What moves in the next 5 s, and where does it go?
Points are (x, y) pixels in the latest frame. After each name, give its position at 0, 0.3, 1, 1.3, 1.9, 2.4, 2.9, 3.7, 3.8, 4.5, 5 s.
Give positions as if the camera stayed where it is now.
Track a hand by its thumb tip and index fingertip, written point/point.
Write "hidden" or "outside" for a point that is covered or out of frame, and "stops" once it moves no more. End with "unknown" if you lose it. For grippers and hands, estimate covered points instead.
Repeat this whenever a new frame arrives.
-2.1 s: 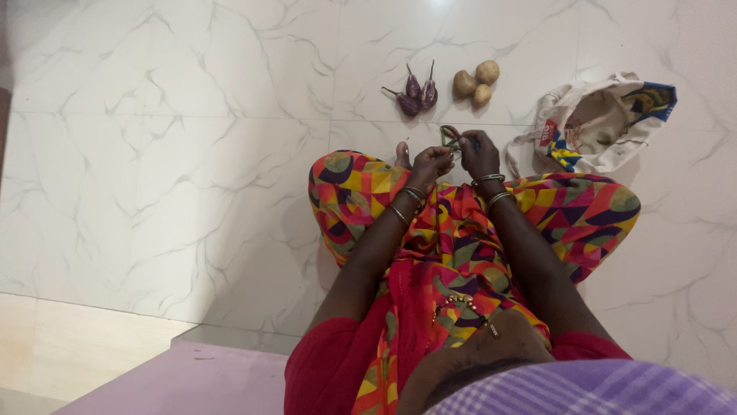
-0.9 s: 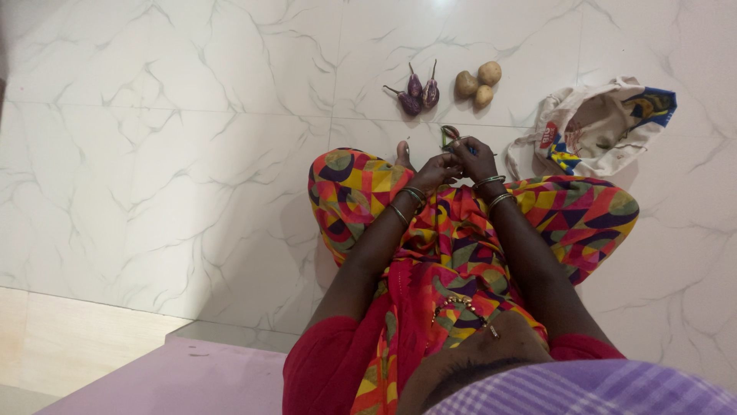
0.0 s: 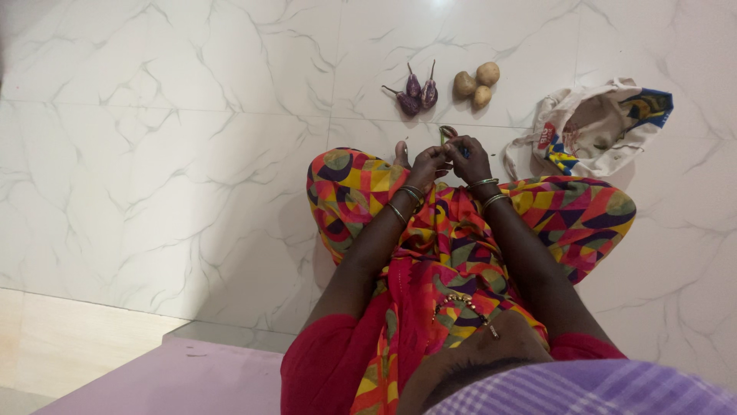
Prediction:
green chili pepper: (446, 148) (445, 146) (445, 147) (445, 148) (451, 145) (445, 145) (445, 146) (446, 147) (446, 147) (457, 158) (449, 152)
small blue object: (465, 148) (469, 146) (464, 151) (465, 151) (469, 151) (466, 153) (465, 153) (468, 148) (469, 148) (488, 137) hidden
right hand: (447, 147)/(451, 143) (454, 140)/(454, 144) (448, 152)/(446, 144) (451, 152)/(447, 145) (451, 154)/(452, 151) (449, 151)/(443, 149) (447, 149)/(445, 149) (452, 144)/(451, 146) (453, 141)/(450, 147) (479, 122)/(474, 131) (448, 157)/(448, 150)

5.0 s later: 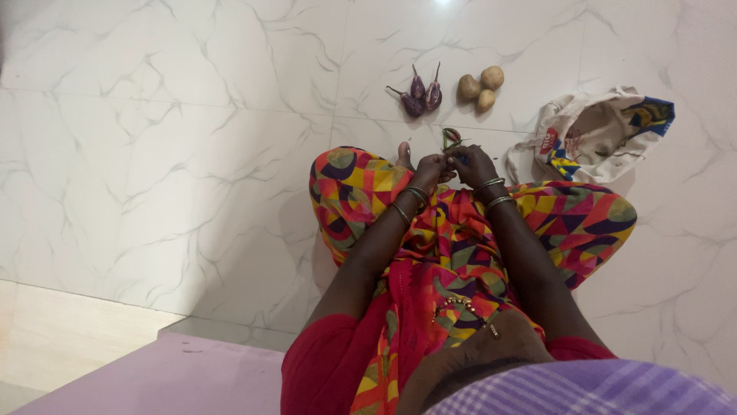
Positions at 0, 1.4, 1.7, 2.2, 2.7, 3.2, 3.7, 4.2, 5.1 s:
green chili pepper: (449, 154) (464, 157) (454, 153) (454, 154) (454, 151) (453, 149) (441, 140) hidden hidden
small blue object: hidden (490, 154) (471, 156) (468, 175) (467, 159) (465, 166) (487, 159) (486, 161) hidden
left hand: (451, 155)/(454, 158) (465, 163)/(463, 169) (458, 160)/(459, 161) (463, 167)/(461, 168) (460, 158)/(463, 154) (455, 146)/(455, 147) (438, 136)/(440, 131) (434, 123)/(439, 118) (452, 147)/(454, 148)
right hand: (449, 160)/(448, 153) (492, 127)/(486, 138) (453, 155)/(452, 156) (456, 148)/(458, 162) (473, 137)/(462, 147) (459, 151)/(455, 149) (491, 128)/(490, 140) (488, 131)/(489, 139) (582, 130)/(586, 121)

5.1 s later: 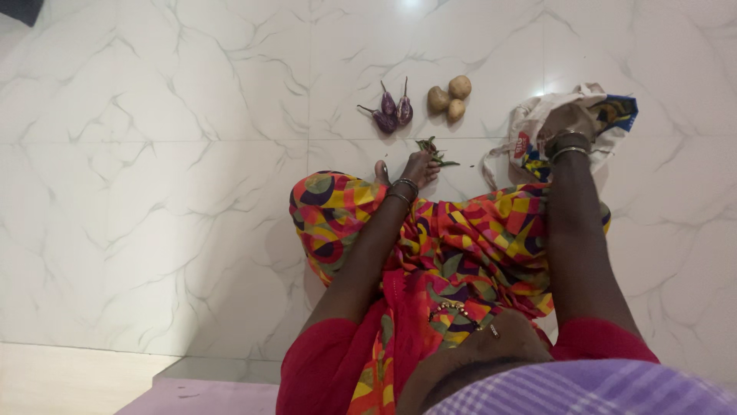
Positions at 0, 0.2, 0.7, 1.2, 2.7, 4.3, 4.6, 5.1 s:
white printed cloth bag: (571, 130) (575, 132) (573, 133) (587, 135) (581, 131) (572, 127) stops
green chili pepper: hidden hidden hidden hidden (440, 153) (426, 140) (442, 147) hidden
left hand: (434, 152)/(436, 153) (432, 146)/(435, 149) (440, 151)/(441, 149) (444, 152)/(444, 152) (446, 152)/(447, 155) (428, 140)/(436, 145) (446, 147)/(452, 152) (456, 139)/(462, 134)
right hand: (556, 124)/(559, 115) (544, 113)/(558, 103) (529, 127)/(544, 113) (556, 115)/(573, 112) (543, 124)/(566, 106) (460, 140)/(459, 138) (442, 148)/(447, 147) (446, 130)/(457, 125)

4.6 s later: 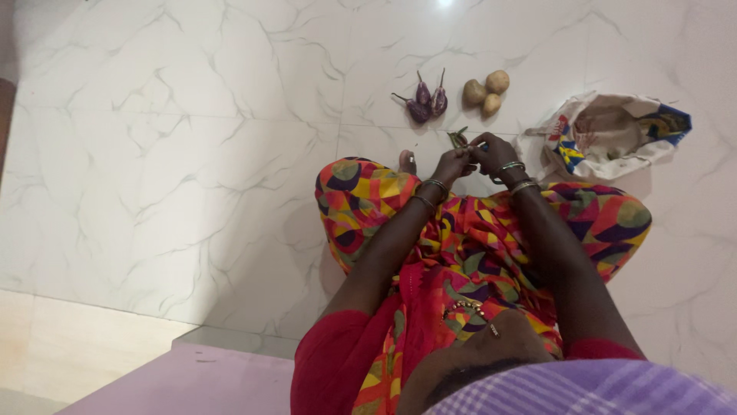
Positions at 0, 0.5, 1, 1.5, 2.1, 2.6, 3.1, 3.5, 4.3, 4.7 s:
green chili pepper: (470, 146) hidden hidden hidden (467, 109) (483, 111) (474, 98) (476, 109) stops
small blue object: hidden (488, 134) hidden hidden hidden hidden (549, 104) (502, 103) hidden hidden
left hand: (474, 147)/(480, 152) (486, 139)/(492, 134) (473, 119)/(480, 108) (458, 100)/(463, 98) (463, 112)/(466, 106) (474, 114)/(485, 109) (469, 100)/(481, 97) (469, 113)/(475, 114) (479, 119)/(485, 95) (471, 122)/(478, 100)
right hand: (470, 148)/(475, 147) (476, 130)/(487, 125) (462, 102)/(469, 107) (454, 108)/(447, 101) (472, 109)/(458, 98) (508, 147)/(507, 140) (534, 102)/(538, 97) (495, 105)/(496, 92) (486, 120)/(484, 107) (478, 121)/(482, 111)

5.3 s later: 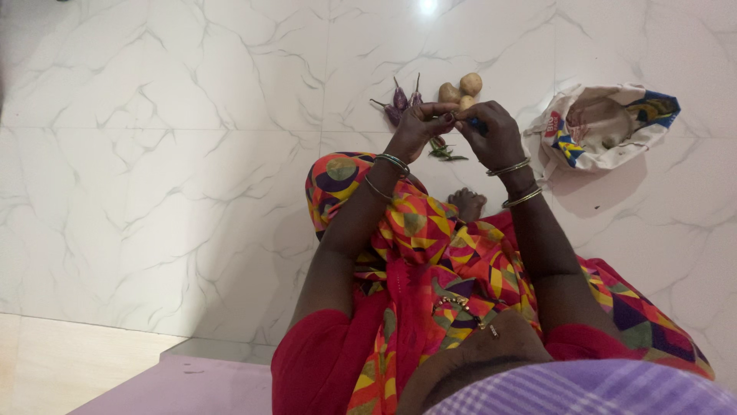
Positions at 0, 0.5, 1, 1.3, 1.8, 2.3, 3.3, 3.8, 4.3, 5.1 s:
left hand: (450, 117)/(455, 108) (449, 119)/(453, 112) (450, 117)/(455, 111) (446, 113)/(450, 105) (451, 111)/(457, 97) (451, 113)/(456, 100) (447, 110)/(447, 96) (447, 111)/(446, 93) (451, 115)/(451, 99) (451, 119)/(458, 106)

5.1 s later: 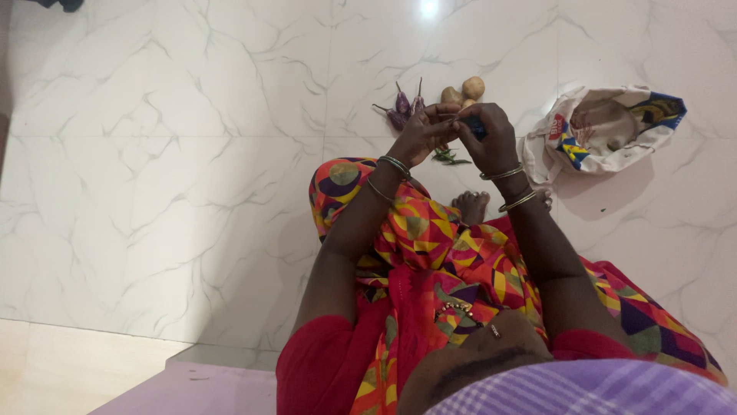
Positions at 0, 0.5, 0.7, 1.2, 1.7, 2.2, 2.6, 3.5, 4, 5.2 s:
white printed cloth bag: (611, 128) (611, 128) (611, 128) (611, 128) (611, 128) (611, 128) (611, 128) (605, 132) (599, 156) (608, 171)
green chili pepper: (454, 119) (452, 117) (451, 117) (452, 116) (456, 117) (441, 145) (440, 146) (438, 149) (438, 149) hidden
small blue object: (476, 127) (475, 127) (475, 127) (477, 126) (477, 122) (465, 133) (459, 139) hidden hidden hidden
left hand: (451, 122)/(458, 108) (450, 117)/(452, 108) (446, 116)/(450, 108) (446, 117)/(447, 105) (444, 113)/(444, 104) (441, 113)/(441, 106) (440, 110)/(440, 106) (437, 111)/(437, 107) (437, 114)/(438, 108) (453, 128)/(453, 129)
right hand: (457, 126)/(465, 116) (456, 127)/(460, 118) (456, 127)/(460, 118) (456, 126)/(461, 115) (461, 125)/(469, 119) (443, 150)/(447, 150) (443, 147)/(458, 142) (567, 143)/(569, 141) (572, 171)/(575, 171) (601, 164)/(603, 165)

